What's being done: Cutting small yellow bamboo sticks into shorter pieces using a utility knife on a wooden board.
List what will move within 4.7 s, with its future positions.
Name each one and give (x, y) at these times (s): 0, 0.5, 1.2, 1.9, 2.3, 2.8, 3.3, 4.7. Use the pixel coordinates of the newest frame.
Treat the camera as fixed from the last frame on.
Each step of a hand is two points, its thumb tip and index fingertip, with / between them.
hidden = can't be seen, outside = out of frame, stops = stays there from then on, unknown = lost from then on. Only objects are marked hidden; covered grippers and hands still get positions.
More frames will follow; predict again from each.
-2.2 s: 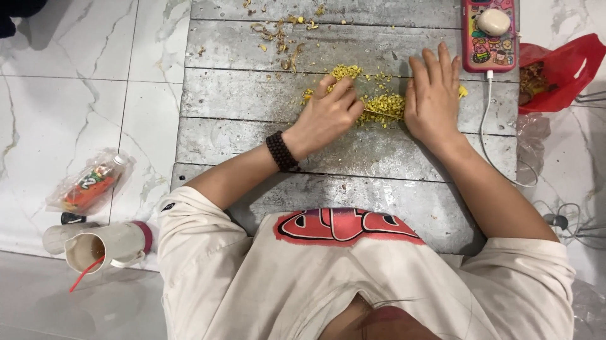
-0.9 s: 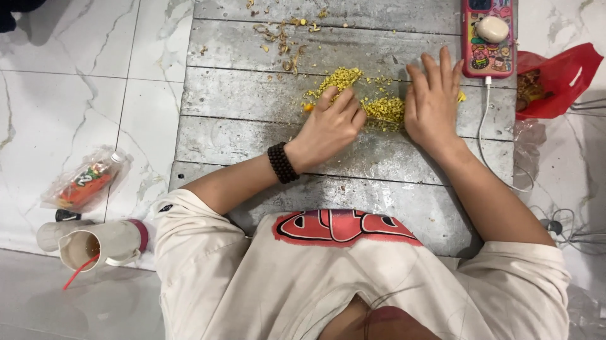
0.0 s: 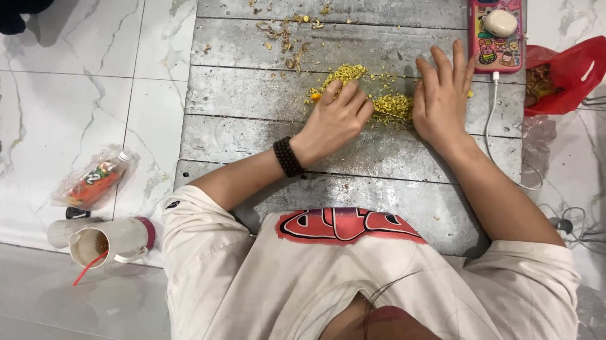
yellow-handled knife: (363, 107) (362, 113) (362, 120) (361, 112) (360, 115) (361, 109) (363, 105) (361, 114)
left hand: (357, 110)/(363, 102) (356, 118)/(362, 106) (353, 126)/(361, 112) (352, 121)/(360, 105) (352, 120)/(360, 107) (358, 112)/(361, 103) (364, 105)/(367, 98) (357, 119)/(364, 107)

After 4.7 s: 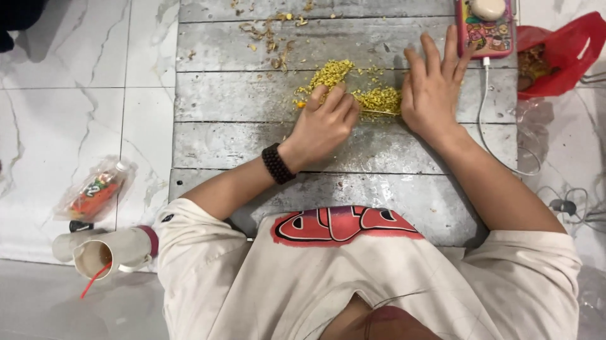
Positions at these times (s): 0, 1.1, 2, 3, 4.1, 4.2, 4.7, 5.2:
yellow-handled knife: (350, 110) (351, 111) (355, 97) (356, 104) stops
left hand: (347, 115)/(353, 101) (345, 118)/(350, 101) (352, 99)/(362, 89) (349, 108)/(355, 94) (351, 106)/(358, 94) (344, 115)/(355, 101) (349, 109)/(353, 96) (350, 104)/(355, 94)
right hand: (408, 76)/(408, 50) (410, 72)/(410, 46) (417, 71)/(414, 48) stops

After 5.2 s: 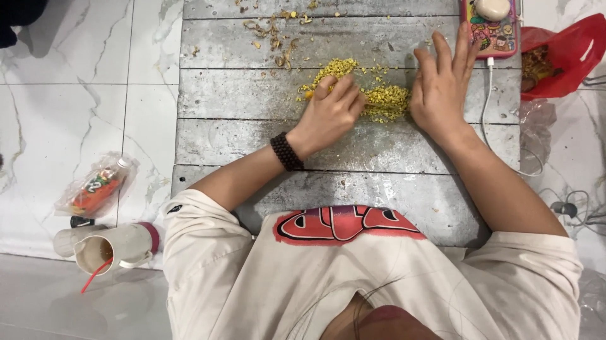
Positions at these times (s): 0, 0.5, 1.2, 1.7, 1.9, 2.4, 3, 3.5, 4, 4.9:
yellow-handled knife: (358, 102) (360, 106) (359, 115) (360, 112) (360, 111) (360, 109) stops
left hand: (353, 104)/(358, 94) (338, 100)/(349, 93) (337, 115)/(351, 104) (337, 111)/(352, 104) (336, 110)/(350, 102) (337, 111)/(350, 102) (342, 99)/(355, 95) (347, 103)/(356, 93) (346, 103)/(356, 91) (340, 110)/(352, 91)

